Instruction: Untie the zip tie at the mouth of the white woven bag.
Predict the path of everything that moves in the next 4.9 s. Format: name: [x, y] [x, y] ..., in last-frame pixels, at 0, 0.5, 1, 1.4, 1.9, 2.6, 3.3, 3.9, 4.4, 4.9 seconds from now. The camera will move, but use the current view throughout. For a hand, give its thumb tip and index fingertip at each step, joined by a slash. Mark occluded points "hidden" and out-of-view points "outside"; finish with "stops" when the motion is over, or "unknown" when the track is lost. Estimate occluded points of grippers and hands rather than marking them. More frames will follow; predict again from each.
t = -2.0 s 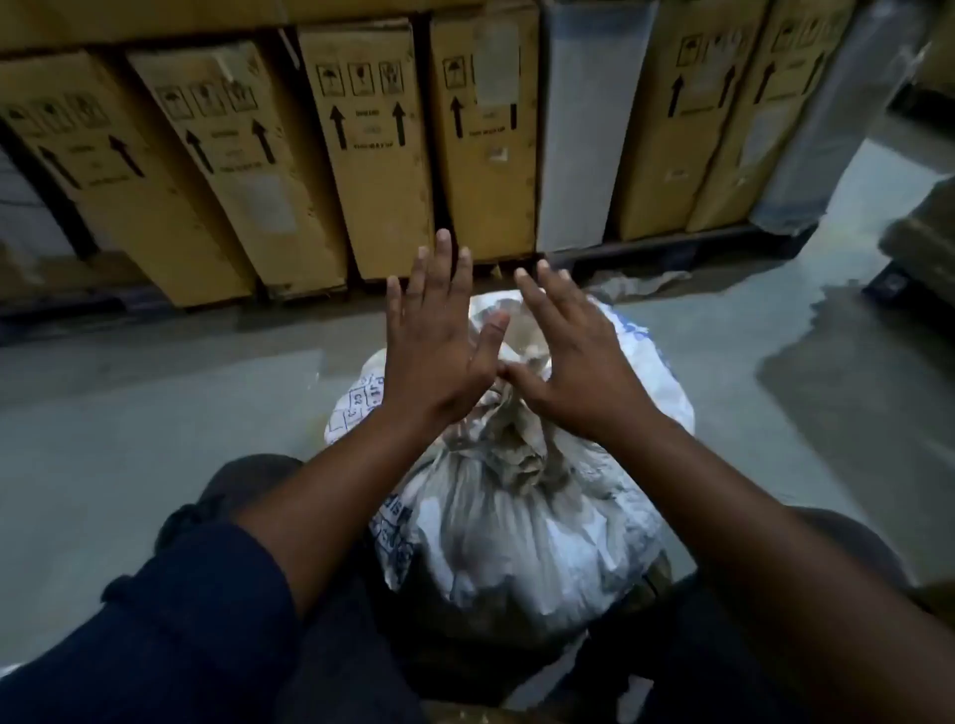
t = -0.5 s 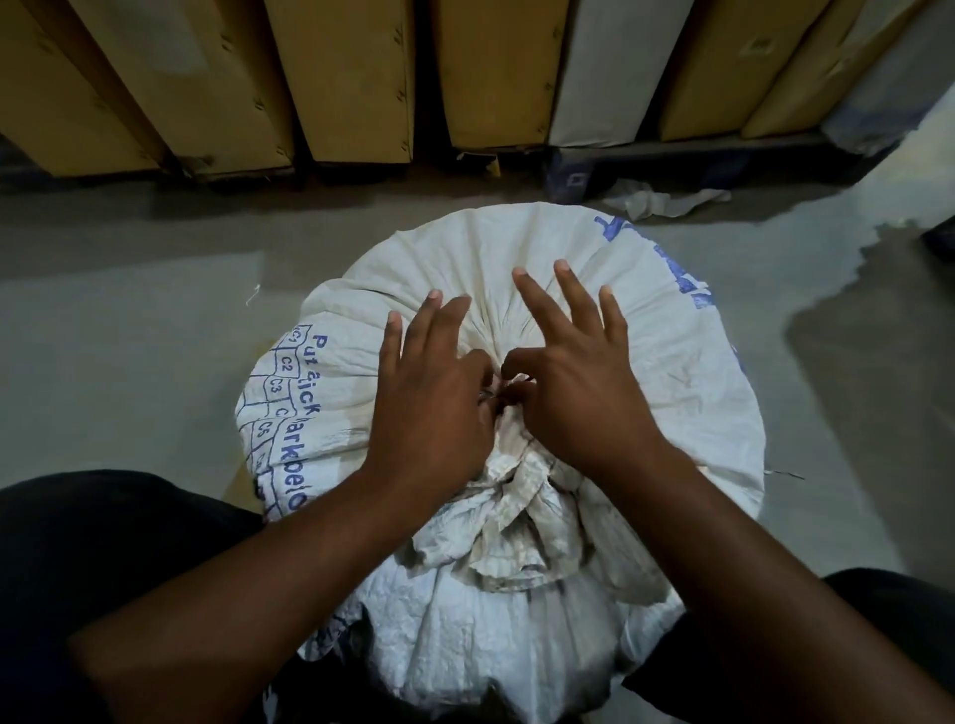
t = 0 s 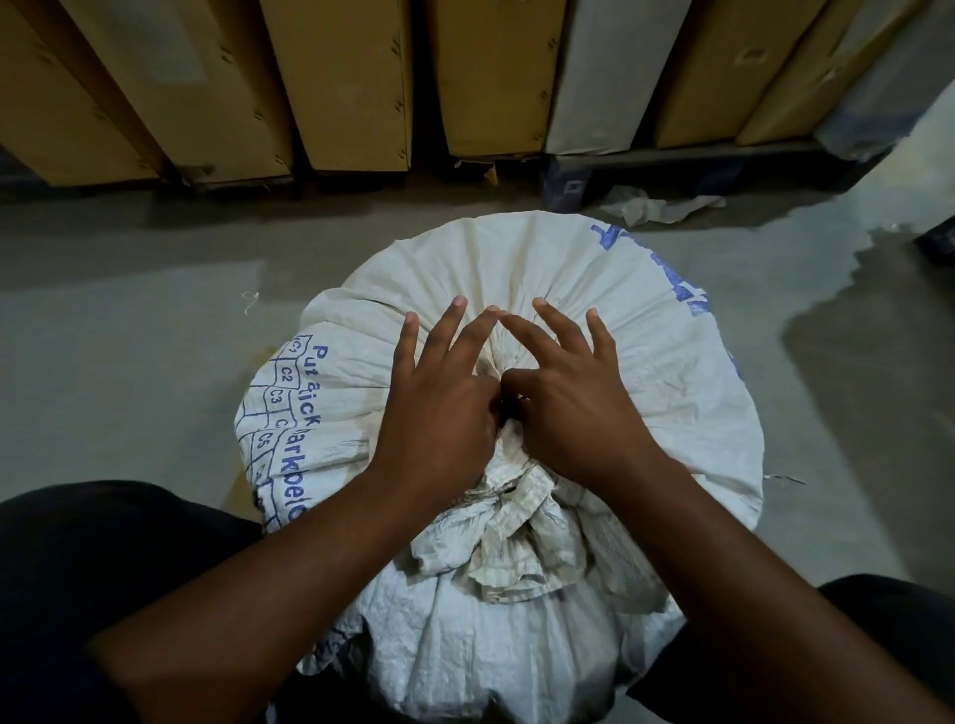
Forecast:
white woven bag: [501, 445] [504, 449] [505, 448] [502, 450] [499, 446] [501, 446] [506, 475] stops
black zip tie: [503, 403] [503, 403] [511, 406] [509, 404] [512, 401] [520, 390] [554, 312] [708, 147] hidden hidden
left hand: [494, 410]/[503, 406] [501, 404]/[509, 400] [509, 409]/[515, 405] [506, 410]/[508, 405] [506, 411]/[513, 401] [495, 397]/[491, 400] [557, 337]/[558, 335] [812, 170]/[813, 192] unknown
right hand: [509, 410]/[500, 411] [519, 415]/[507, 406] [529, 412]/[518, 405] [522, 406]/[517, 399] [523, 403]/[515, 399] [553, 396]/[539, 387] [569, 303]/[561, 291] [775, 255]/[820, 249] unknown

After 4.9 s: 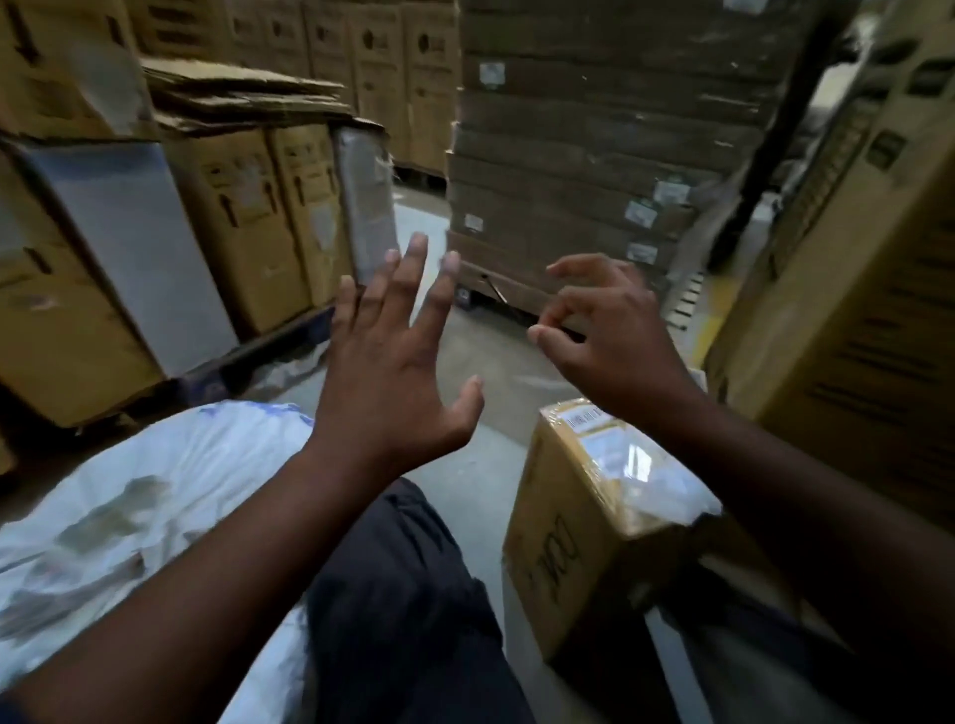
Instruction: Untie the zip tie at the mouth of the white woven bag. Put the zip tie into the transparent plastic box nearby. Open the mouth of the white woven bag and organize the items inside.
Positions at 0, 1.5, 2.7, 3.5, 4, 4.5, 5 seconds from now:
white woven bag: [134, 545] [134, 545] [134, 545] [126, 582] [147, 589] [129, 565] [149, 583]
left hand: [481, 382]/[449, 256] [550, 358]/[542, 257] [127, 577]/[60, 522] [135, 575]/[143, 562] [77, 590]/[52, 512] [127, 557]/[105, 534] [150, 596]/[60, 515]
right hand: [531, 330]/[540, 337] [545, 310]/[579, 264] [122, 563]/[119, 479] [141, 553]/[124, 551] [217, 535]/[159, 488] [119, 497]/[83, 503] [152, 561]/[145, 528]

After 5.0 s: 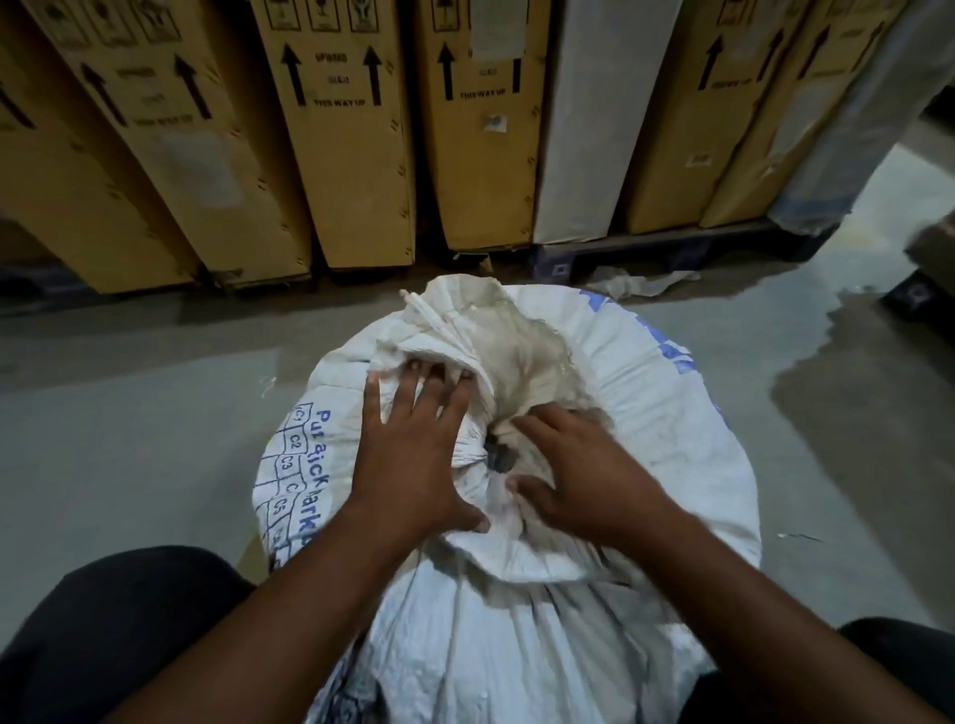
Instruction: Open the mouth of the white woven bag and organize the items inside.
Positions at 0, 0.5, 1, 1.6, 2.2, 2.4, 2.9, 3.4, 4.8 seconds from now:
white woven bag: [501, 500] [501, 514] [510, 510] [501, 505] [499, 504] [494, 511] [489, 506] [477, 494] [486, 462]
left hand: [496, 512]/[461, 369] [518, 487]/[515, 429] [499, 441]/[479, 444] [461, 586]/[466, 449] [534, 499]/[461, 381] [483, 498]/[393, 373] [490, 557]/[452, 409] [472, 576]/[476, 536] [475, 541]/[482, 431]
right hand: [514, 480]/[514, 428] [518, 476]/[496, 436] [542, 423]/[554, 387] [552, 617]/[506, 476] [524, 486]/[539, 383] [563, 487]/[593, 376] [498, 488]/[492, 396] [508, 467]/[538, 368] [501, 495]/[514, 368]

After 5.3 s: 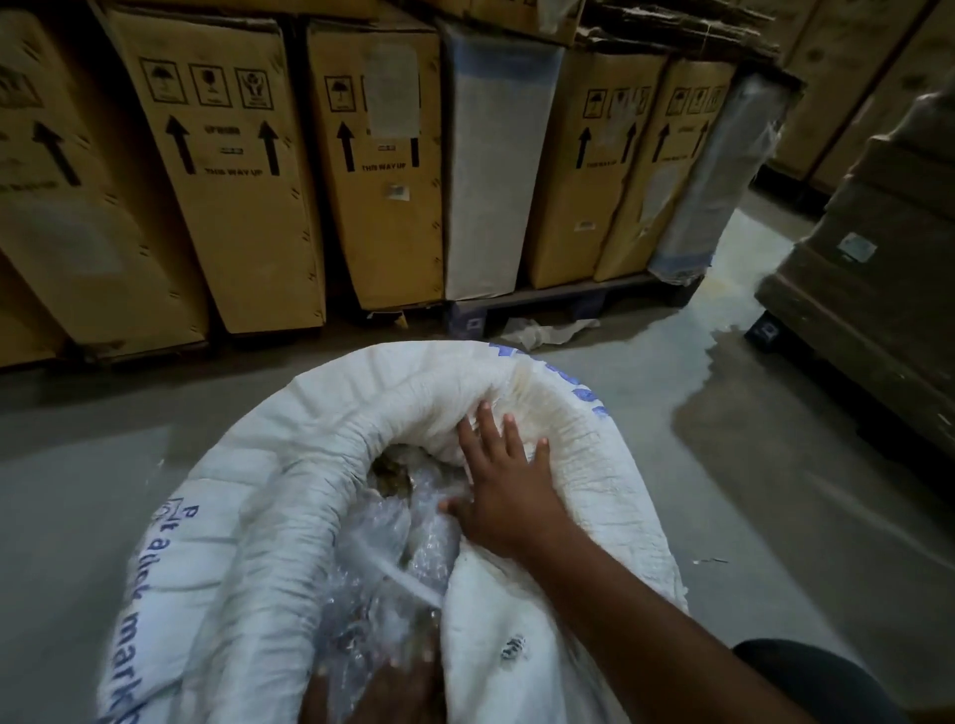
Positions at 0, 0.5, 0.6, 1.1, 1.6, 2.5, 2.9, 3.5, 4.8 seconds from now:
white woven bag: [400, 545] [410, 561] [413, 567] [406, 585] [448, 648] [419, 665] [415, 604] [422, 588] [431, 662]
right hand: [438, 499]/[464, 409] [422, 505]/[451, 399] [397, 566]/[414, 438] [535, 627]/[557, 535] [569, 618]/[539, 461] [465, 550]/[474, 449] [401, 560]/[360, 495] [484, 451]/[500, 363] outside/[456, 603]

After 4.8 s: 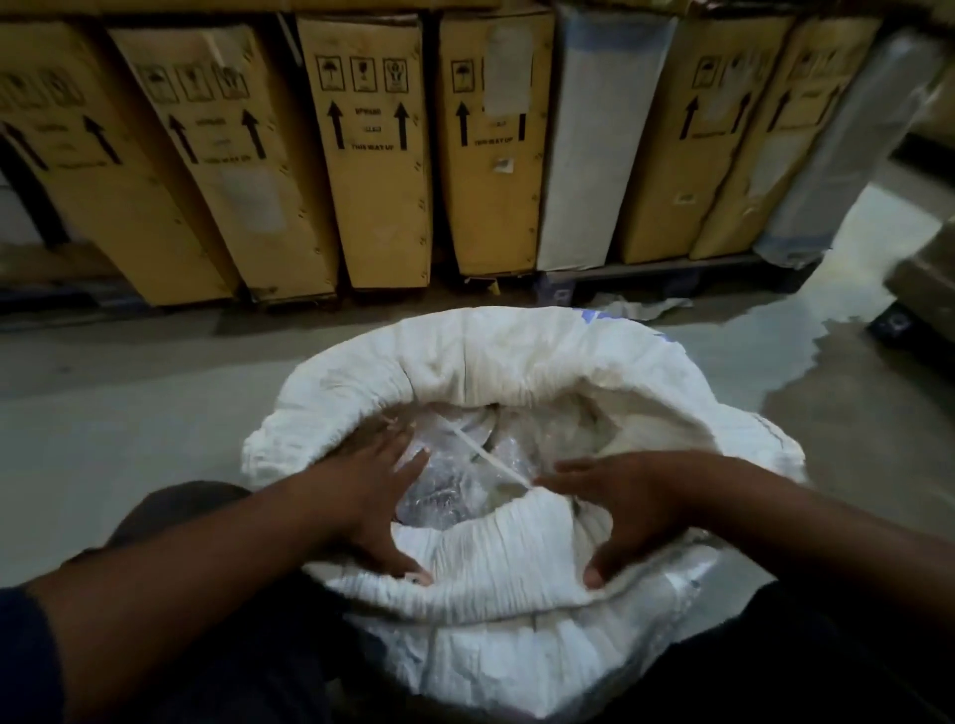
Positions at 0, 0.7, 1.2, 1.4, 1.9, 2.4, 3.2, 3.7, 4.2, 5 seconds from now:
white woven bag: [510, 508] [523, 524] [502, 499] [505, 480] [507, 487] [527, 525] [533, 566] [522, 547] [515, 506] [500, 470]
left hand: [425, 577]/[429, 437] [450, 633]/[472, 519] [469, 411]/[435, 321] [448, 385]/[402, 298] [453, 404]/[428, 315] [479, 616]/[493, 472] outside/[408, 646] [501, 523]/[473, 411] [466, 427]/[416, 336] [432, 368]/[408, 343]
right hand: [591, 584]/[532, 474] [583, 602]/[569, 561] [547, 403]/[582, 315] [554, 380]/[601, 298] [550, 420]/[583, 336] [621, 591]/[587, 466] [707, 719]/[753, 619] [578, 527]/[580, 485] [548, 435]/[561, 362] [549, 386]/[562, 367]

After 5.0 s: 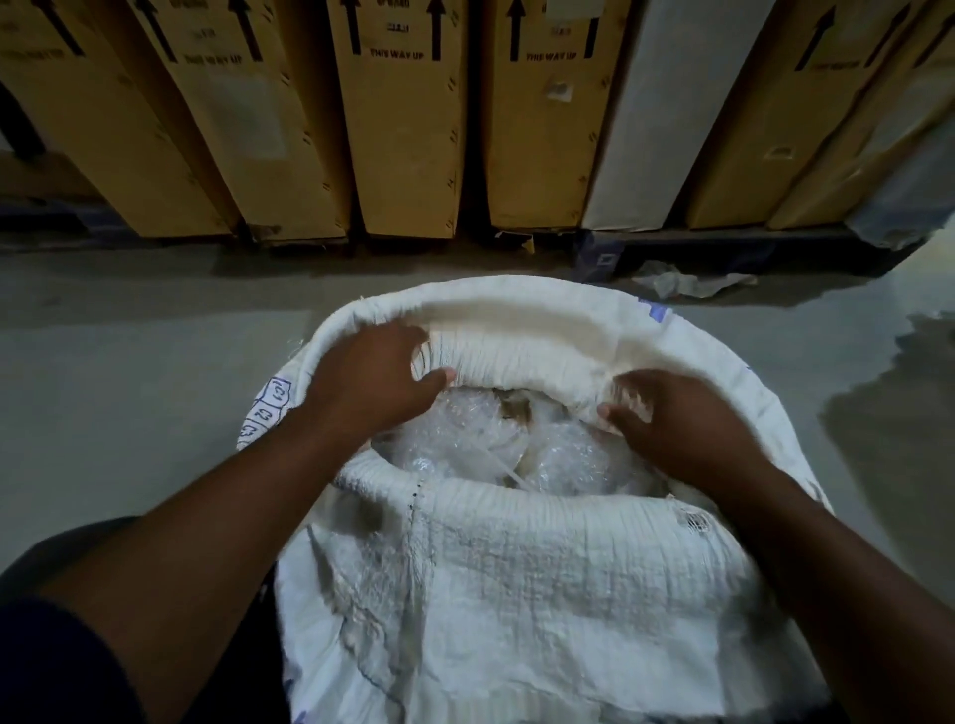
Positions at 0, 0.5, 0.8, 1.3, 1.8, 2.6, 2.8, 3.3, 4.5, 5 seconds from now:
white woven bag: [530, 508] [536, 510] [531, 536] [537, 642] [549, 693] [508, 614] [506, 585] [490, 507] [520, 542] hidden
left hand: [453, 370]/[424, 329] [457, 393]/[406, 309] [483, 405]/[422, 276] [402, 708]/[451, 522] outside/[411, 653] [454, 458]/[350, 340] [469, 457]/[384, 341] [453, 491]/[426, 365] [436, 613]/[455, 592] unknown
right hand: [603, 405]/[620, 376] [596, 413]/[625, 351] [580, 456]/[624, 342] outside/[640, 517] outside/[637, 677] [640, 489]/[702, 371] [601, 483]/[649, 372] [594, 466]/[619, 370] [600, 713]/[563, 596] unknown

